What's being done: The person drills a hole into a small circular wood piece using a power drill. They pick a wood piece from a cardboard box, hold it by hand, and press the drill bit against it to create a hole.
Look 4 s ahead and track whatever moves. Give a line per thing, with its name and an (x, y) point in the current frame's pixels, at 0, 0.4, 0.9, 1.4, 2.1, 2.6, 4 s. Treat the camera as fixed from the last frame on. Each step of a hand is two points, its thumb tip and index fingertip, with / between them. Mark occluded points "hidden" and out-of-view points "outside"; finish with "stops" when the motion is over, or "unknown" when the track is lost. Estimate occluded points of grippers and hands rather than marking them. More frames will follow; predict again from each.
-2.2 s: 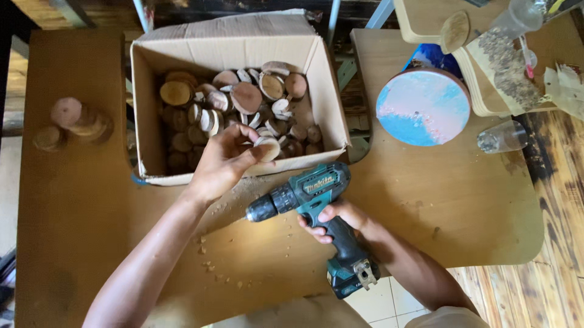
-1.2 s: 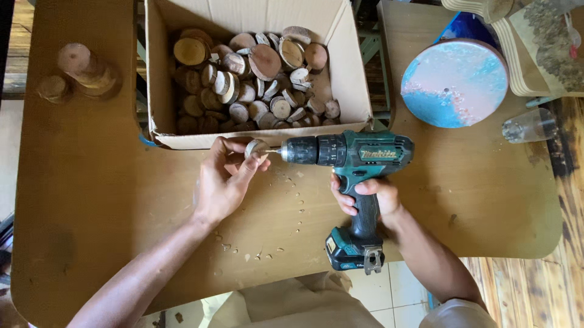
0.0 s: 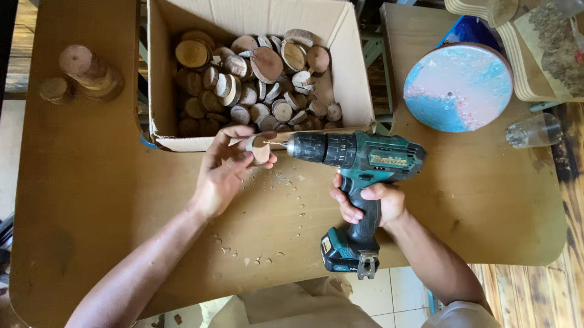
left hand: (248, 155)/(254, 132) (242, 145)/(261, 126) (231, 133)/(266, 135) (249, 153)/(268, 127) (238, 139)/(272, 152) (251, 151)/(268, 132) (250, 152)/(268, 138)

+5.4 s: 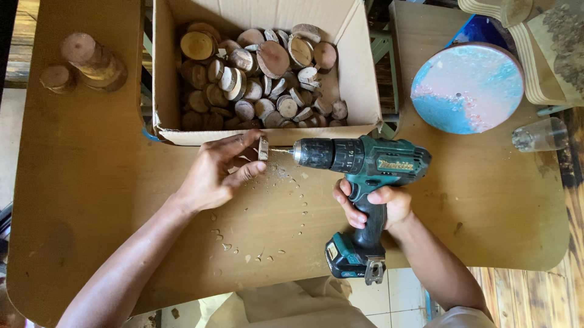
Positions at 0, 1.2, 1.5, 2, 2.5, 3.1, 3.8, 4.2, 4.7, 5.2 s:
small round wood slice: (263, 148) (265, 153) (266, 154) (266, 155) stops
left hand: (264, 165)/(264, 129) (264, 168)/(266, 136) (265, 170)/(267, 137) (266, 171)/(268, 138) (272, 173)/(274, 141) (273, 177)/(271, 142) (264, 173)/(265, 140) (271, 178)/(273, 144) (269, 177)/(273, 144) (270, 173)/(271, 139)

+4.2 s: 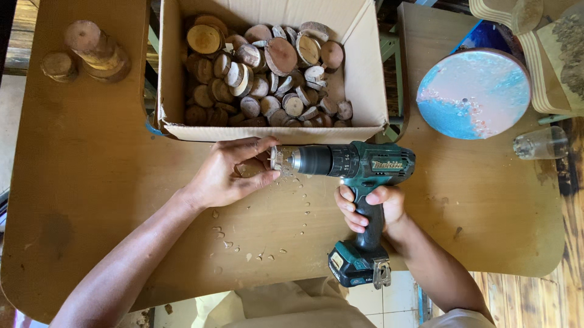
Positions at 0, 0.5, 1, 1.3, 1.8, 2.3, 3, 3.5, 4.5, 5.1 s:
small round wood slice: (276, 158) (276, 158) (277, 154) (276, 154) (276, 151) (277, 153) (276, 151) (259, 143) (234, 119) (131, 87)
left hand: (277, 177)/(280, 143) (275, 176)/(280, 142) (276, 172)/(278, 138) (276, 172)/(278, 140) (275, 171)/(276, 136) (275, 168)/(283, 134) (278, 171)/(281, 137) (258, 153)/(263, 128) (211, 114)/(232, 95) (140, 89)/(134, 78)
right hand: (374, 201)/(351, 197) (375, 202)/(353, 198) (375, 201)/(352, 195) (374, 201)/(351, 197) (377, 201)/(354, 195) (373, 203)/(349, 197) (374, 202)/(351, 197) (375, 198)/(348, 189) (370, 199)/(331, 188) (366, 196)/(332, 187)

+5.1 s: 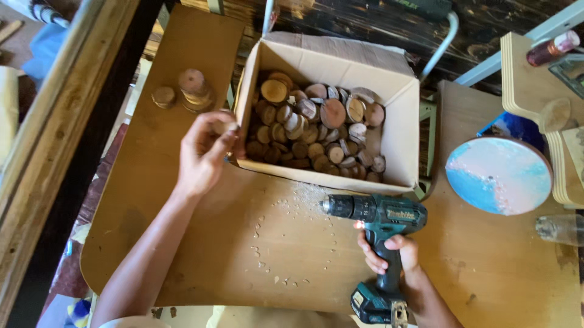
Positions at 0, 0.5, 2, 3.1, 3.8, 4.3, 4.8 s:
teal Makita cordless drill: (383, 226) (385, 225) (384, 225) (381, 225) (389, 225) (398, 228) (399, 228)
small round wood slice: (228, 130) (166, 78) (188, 77) stops
small round wood slice: (379, 164) (379, 164) (379, 164) hidden (409, 138) (332, 156) (309, 181)
left hand: (234, 133)/(232, 124) (176, 91)/(165, 67) (226, 83)/(193, 53) (375, 173)/(373, 161) (411, 147)/(405, 141) (330, 161)/(322, 153) (306, 192)/(298, 185)
right hand: (390, 245)/(359, 230) (391, 243)/(361, 233) (389, 244)/(357, 231) (388, 246)/(358, 240) (396, 245)/(366, 244) (404, 245)/(372, 242) (404, 249)/(370, 240)

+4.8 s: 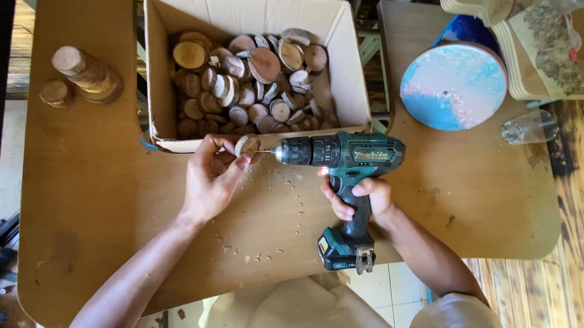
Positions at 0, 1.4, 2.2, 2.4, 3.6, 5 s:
small round wood slice: (247, 146) (251, 148) (261, 153) (256, 147) (255, 149) (253, 156)
left hand: (247, 158)/(237, 153) (255, 158)/(252, 139) (255, 164)/(257, 136) (248, 157)/(251, 130) (253, 158)/(254, 131) (259, 172)/(252, 140)

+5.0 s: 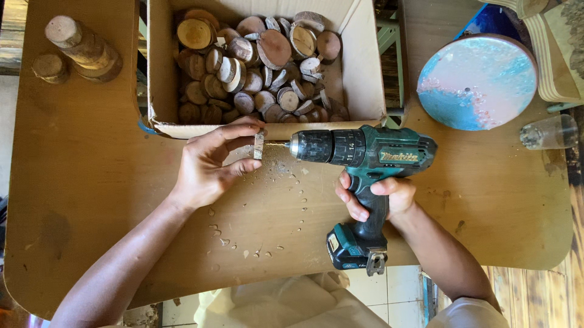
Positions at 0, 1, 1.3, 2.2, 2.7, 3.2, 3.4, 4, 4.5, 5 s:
small round wood slice: (259, 146) (261, 148) (262, 149) (264, 151) (265, 151) (266, 153) (266, 152) (277, 155) (274, 154) (269, 150)
left hand: (264, 163)/(258, 128) (262, 166)/(244, 131) (263, 167)/(246, 132) (265, 168)/(248, 134) (267, 168)/(250, 135) (268, 170)/(251, 137) (268, 170)/(251, 136) (278, 173)/(261, 135) (275, 172)/(257, 134) (273, 172)/(253, 130)

